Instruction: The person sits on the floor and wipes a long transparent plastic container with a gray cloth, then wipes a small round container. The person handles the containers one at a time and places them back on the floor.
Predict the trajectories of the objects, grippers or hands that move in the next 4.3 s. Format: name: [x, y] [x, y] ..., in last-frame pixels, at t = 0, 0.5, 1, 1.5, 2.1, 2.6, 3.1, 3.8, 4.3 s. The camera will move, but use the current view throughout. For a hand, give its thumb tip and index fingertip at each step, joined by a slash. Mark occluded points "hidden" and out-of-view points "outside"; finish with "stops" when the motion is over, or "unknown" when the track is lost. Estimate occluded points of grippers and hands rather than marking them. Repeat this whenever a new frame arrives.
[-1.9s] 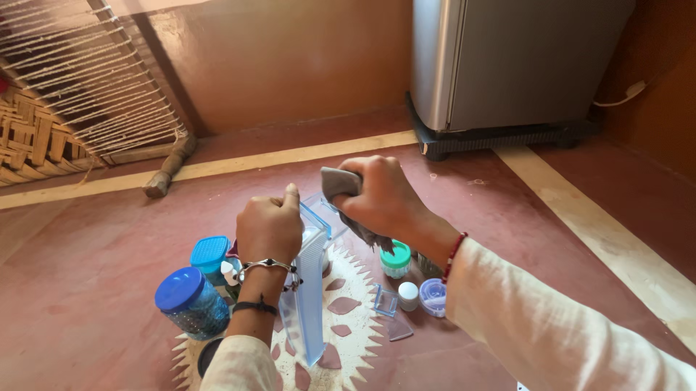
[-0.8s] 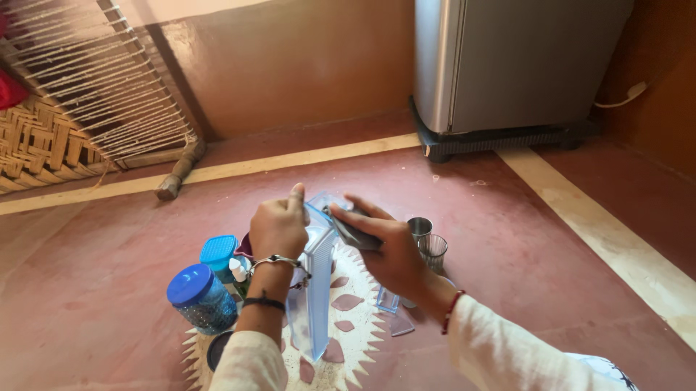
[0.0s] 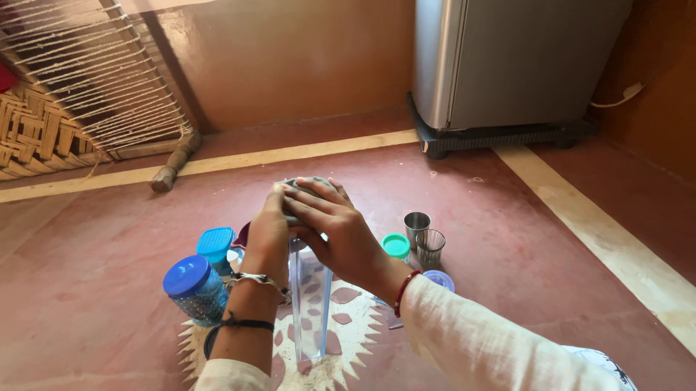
long transparent plastic container: [310, 272] [297, 269] [285, 270] [270, 276] [276, 276] [270, 275] [277, 282] [279, 278] [241, 281]
gray cloth: [308, 198] [297, 221] [304, 233] [308, 291] [286, 204] [292, 262] [272, 237] [256, 213] [258, 280]
left hand: [276, 185]/[302, 190] [253, 194]/[285, 192] [263, 207]/[273, 210] [234, 213]/[246, 212] [246, 209]/[262, 202] [238, 209]/[259, 208] [238, 212]/[261, 209] [242, 213]/[265, 202] [198, 231]/[222, 231]
right hand: [293, 226]/[282, 194] [320, 258]/[282, 242] [325, 220]/[299, 206] [294, 293]/[291, 262] [265, 271]/[268, 217] [298, 299]/[261, 274] [298, 260]/[277, 215] [259, 220]/[259, 184] [261, 288]/[265, 243]

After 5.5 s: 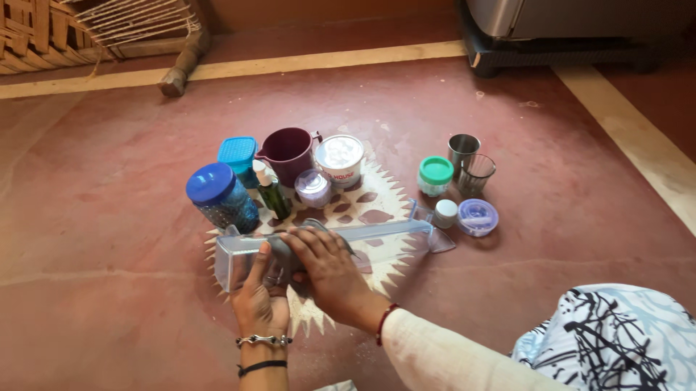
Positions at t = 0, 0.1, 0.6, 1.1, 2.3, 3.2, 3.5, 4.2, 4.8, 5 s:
long transparent plastic container: [321, 248] [318, 247] [312, 249] [322, 247] [312, 240] [309, 200] [300, 186] [295, 177] [327, 188] [328, 188]
gray cloth: [294, 248] [303, 253] [349, 247] [282, 256] [265, 252] [338, 226] [348, 226] [314, 211] [335, 204] [340, 206]
left hand: [265, 250]/[248, 237] [263, 250]/[247, 240] [260, 248]/[245, 237] [260, 254]/[253, 233] [243, 246]/[238, 229] [273, 161]/[284, 160] [281, 161]/[292, 154] [228, 140]/[261, 154] [246, 118]/[285, 130] [250, 119]/[291, 128]
right hand: [296, 275]/[285, 233] [306, 272]/[298, 232] [347, 252]/[347, 220] [296, 264]/[266, 228] [273, 262]/[246, 224] [341, 214]/[336, 180] [352, 208]/[338, 187] [321, 185]/[319, 192] [336, 167]/[322, 183] [334, 161]/[323, 181]

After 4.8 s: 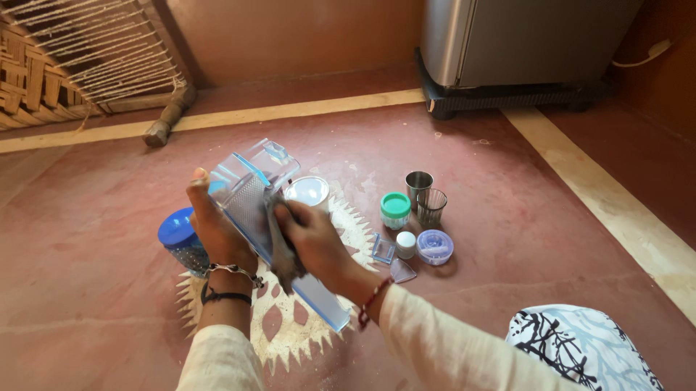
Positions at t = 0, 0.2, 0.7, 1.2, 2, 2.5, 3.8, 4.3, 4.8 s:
long transparent plastic container: [272, 230] [272, 231] [284, 230] [279, 231] [274, 229] [282, 227] [279, 227] [256, 230] [276, 247]
gray cloth: [282, 244] [283, 246] [312, 286] [285, 252] [328, 314] [314, 279] [327, 317] [328, 327] [313, 331]
left hand: [196, 174]/[233, 182] [198, 175]/[238, 180] [216, 170]/[253, 172] [210, 175]/[246, 177] [299, 263]/[263, 237] [304, 263]/[268, 236] [302, 263]/[265, 237] [295, 273]/[260, 259] [287, 276]/[270, 266]
right hand: [281, 212]/[271, 226] [276, 206]/[268, 225] [315, 259]/[308, 249] [284, 233]/[285, 224] [321, 297]/[324, 289] [309, 263]/[312, 259] [321, 311]/[331, 306] [318, 311]/[316, 300] [307, 310]/[314, 304]

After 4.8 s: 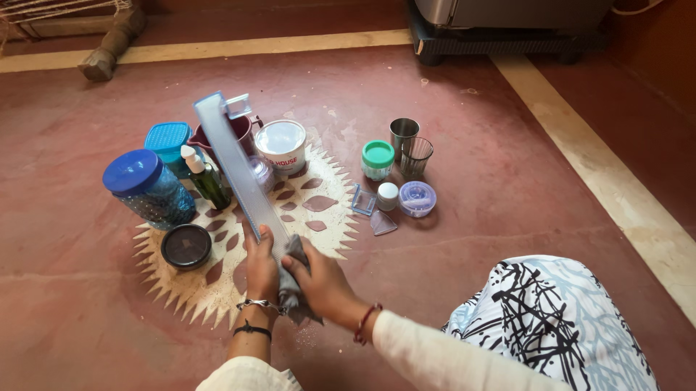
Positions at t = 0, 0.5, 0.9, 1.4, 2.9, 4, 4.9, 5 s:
long transparent plastic container: [249, 193] [247, 194] [237, 195] [246, 197] [234, 197] [283, 202] [248, 187] [245, 185]
gray cloth: [293, 280] [303, 287] [306, 285] [311, 282] [332, 288] [321, 231] [314, 243] [295, 252]
left hand: [262, 224]/[243, 215] [265, 228]/[244, 215] [260, 226]/[238, 213] [264, 226]/[244, 211] [248, 225]/[230, 210] [292, 227]/[272, 207] [259, 229]/[242, 203] [266, 235]/[243, 208]
right hand: [286, 259]/[293, 253] [295, 262]/[299, 242] [287, 267]/[290, 242] [296, 253]/[311, 273] [303, 262]/[304, 270] [297, 194]/[297, 204] [308, 276]/[280, 242] [310, 277]/[284, 244]

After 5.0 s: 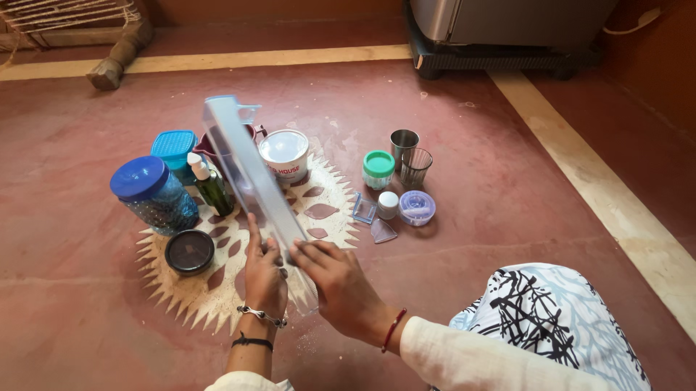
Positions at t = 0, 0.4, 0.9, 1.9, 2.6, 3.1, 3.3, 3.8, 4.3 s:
long transparent plastic container: [257, 192] [299, 205] [314, 205] [306, 221] [310, 217] [311, 222] [313, 218] [315, 225] [309, 217]
gray cloth: [304, 257] [326, 271] [310, 288] [331, 244] [268, 273] [307, 219] [281, 254] [306, 231] [291, 268]
left hand: [274, 241]/[252, 215] [295, 251]/[275, 218] [293, 246]/[285, 230] [264, 247]/[271, 241] [233, 242]/[282, 237] [271, 250]/[285, 241] [275, 254]/[288, 242] [279, 263]/[288, 253] [269, 261]/[280, 248]
right hand: [319, 282]/[294, 250] [304, 292]/[326, 233] [298, 264]/[326, 222] [325, 252]/[347, 205] [280, 310]/[276, 266] [316, 238]/[319, 210] [294, 284]/[295, 242] [312, 246]/[313, 219] [303, 294]/[306, 255]

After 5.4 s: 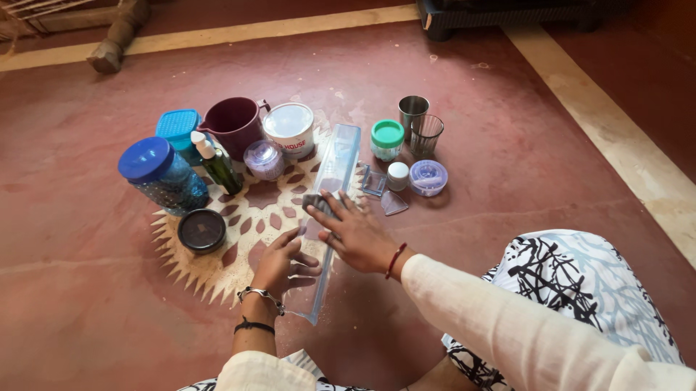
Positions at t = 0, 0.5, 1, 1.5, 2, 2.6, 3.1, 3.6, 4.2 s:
long transparent plastic container: [324, 220] [324, 216] [320, 224] [317, 228] [318, 224] [318, 239] [313, 224] stops
gray cloth: [316, 205] [313, 233] [303, 253] [317, 206] [309, 248] [305, 239] [305, 217] [303, 233] [317, 190]
left hand: [296, 243]/[304, 232] [299, 246]/[309, 241] [290, 240]/[298, 243] [289, 247]/[306, 246] [296, 244]/[301, 240] [295, 258]/[301, 258] [322, 264]/[282, 236] [314, 269]/[289, 232] [321, 272]/[287, 231]
right hand: [321, 236]/[310, 207] [319, 273]/[309, 237] [318, 295]/[303, 253] [310, 227]/[323, 193] [308, 284]/[312, 245] [328, 274]/[307, 239] [322, 256]/[303, 216] [319, 258]/[297, 239] [339, 222]/[313, 189]

